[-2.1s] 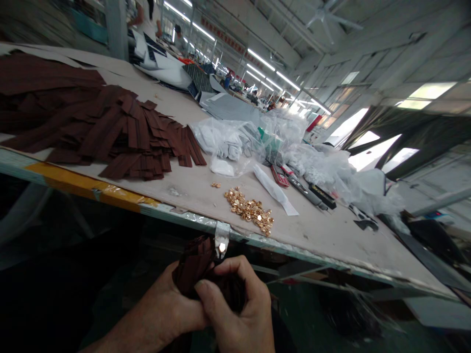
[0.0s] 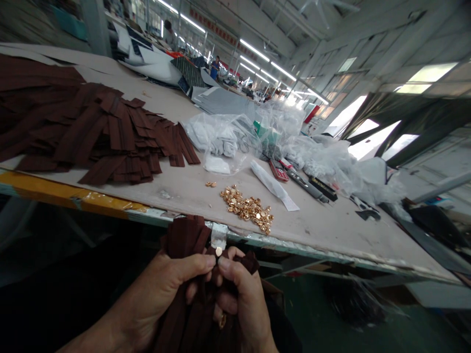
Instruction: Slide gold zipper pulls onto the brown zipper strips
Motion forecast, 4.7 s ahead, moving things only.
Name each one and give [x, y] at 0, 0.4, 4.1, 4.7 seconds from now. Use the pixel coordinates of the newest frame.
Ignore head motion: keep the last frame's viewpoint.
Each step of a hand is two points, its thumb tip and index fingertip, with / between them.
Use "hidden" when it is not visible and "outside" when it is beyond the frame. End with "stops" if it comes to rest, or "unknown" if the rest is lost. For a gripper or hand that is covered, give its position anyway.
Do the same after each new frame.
bundle of brown zipper strips: [185, 245] [185, 242] [181, 260] [181, 278]
small bunch of brown zippers with pulls: [248, 264] [248, 262] hidden [248, 289]
left hand: [218, 261]/[215, 271] [224, 253]/[211, 263] [209, 273]/[189, 306] [218, 297]/[212, 300]
right hand: [224, 258]/[226, 274] [225, 251]/[226, 269] [217, 256]/[211, 253] [216, 284]/[222, 291]

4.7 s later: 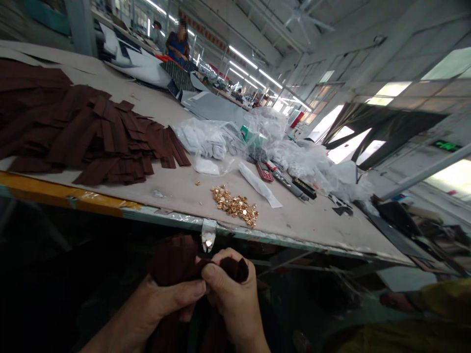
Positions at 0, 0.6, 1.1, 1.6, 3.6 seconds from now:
bundle of brown zipper strips: [175, 265] hidden hidden [173, 254] [174, 238]
small bunch of brown zippers with pulls: [234, 270] [235, 285] [220, 290] [231, 280] [236, 246]
right hand: [207, 266]/[212, 274] [211, 274]/[208, 265] [209, 282]/[201, 273] [206, 271]/[208, 275] [219, 235]/[222, 254]

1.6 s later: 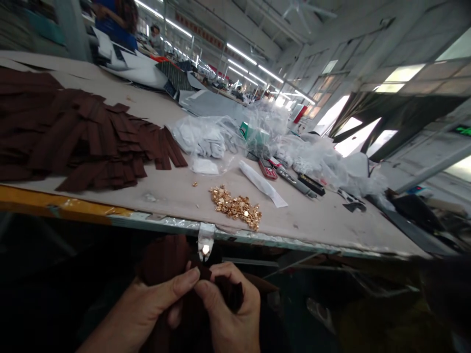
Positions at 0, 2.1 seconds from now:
bundle of brown zipper strips: [165, 265] [165, 246]
small bunch of brown zippers with pulls: [230, 293] [236, 253]
left hand: [197, 271]/[174, 314] [202, 249]/[188, 270]
right hand: [202, 283]/[205, 288] [215, 242]/[221, 262]

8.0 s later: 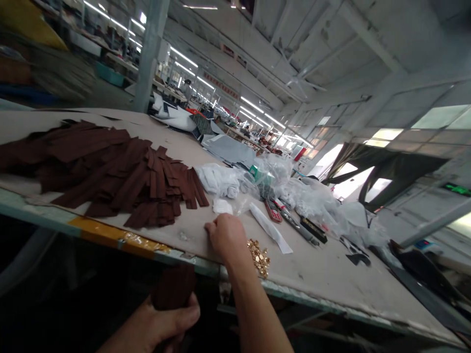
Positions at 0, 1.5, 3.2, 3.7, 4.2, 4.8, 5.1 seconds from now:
bundle of brown zipper strips: hidden [180, 295] hidden hidden [188, 305] [185, 298] [191, 297]
right hand: [211, 224]/[214, 229] [213, 322]/[208, 330] unknown

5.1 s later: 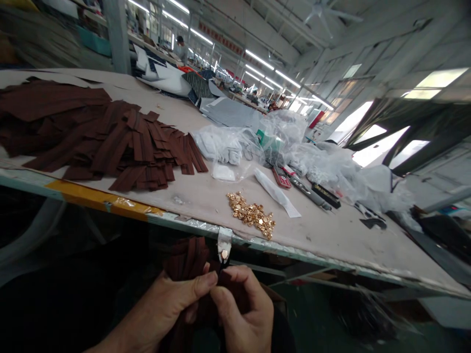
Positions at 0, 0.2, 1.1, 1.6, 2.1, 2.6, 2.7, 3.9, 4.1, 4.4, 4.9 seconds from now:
bundle of brown zipper strips: [187, 263] [184, 254] [196, 245] [194, 244] [189, 244] [188, 245] [188, 245] [189, 247] [191, 245] [190, 247] [189, 250]
brown zipper strip: [223, 284] [221, 290] [220, 276] [220, 277] [219, 279] [219, 280] [219, 280] [220, 280] [219, 279] [220, 277] [221, 267]
left hand: [217, 274]/[209, 284] [214, 263]/[202, 290] [227, 260]/[218, 275] [229, 251]/[219, 256] [220, 250]/[210, 262] [219, 251]/[209, 266] [219, 251]/[209, 265] [219, 251]/[210, 266] [223, 249]/[214, 260] [226, 248]/[215, 268] unknown
right hand: [221, 285]/[221, 285] [235, 269]/[227, 284] [230, 259]/[232, 274] [229, 253]/[234, 268] [230, 257]/[234, 273] [229, 261]/[233, 275] [230, 259]/[233, 273] [228, 259]/[232, 272] [228, 254]/[232, 269] [230, 247]/[232, 264] [240, 213]/[237, 220]

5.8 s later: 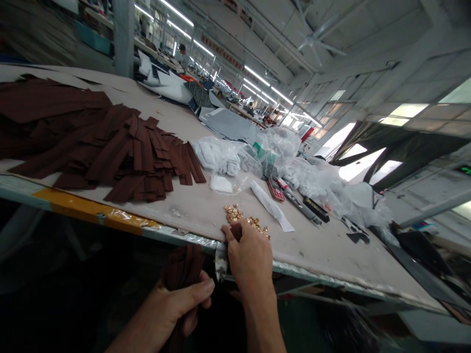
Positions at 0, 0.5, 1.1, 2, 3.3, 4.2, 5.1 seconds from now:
bundle of brown zipper strips: [183, 273] [183, 273] [187, 277] [191, 290] [187, 279] [191, 262] [191, 261]
brown zipper strip: [236, 232] [249, 273] [244, 314] [231, 311] [244, 311] [248, 281] [245, 276]
gold zipper pull: hidden hidden [219, 285] [223, 270] stops
left hand: [214, 275]/[209, 291] [210, 272]/[212, 302] [218, 284]/[213, 310] [221, 307]/[214, 296] [218, 287]/[200, 324] [223, 277]/[214, 291] [220, 261]/[205, 292]
right hand: [229, 229]/[230, 232] [229, 260]/[224, 269] [226, 297]/[219, 290] [206, 300]/[212, 298] [225, 301]/[224, 310] [230, 276]/[232, 292] [230, 257]/[231, 276]

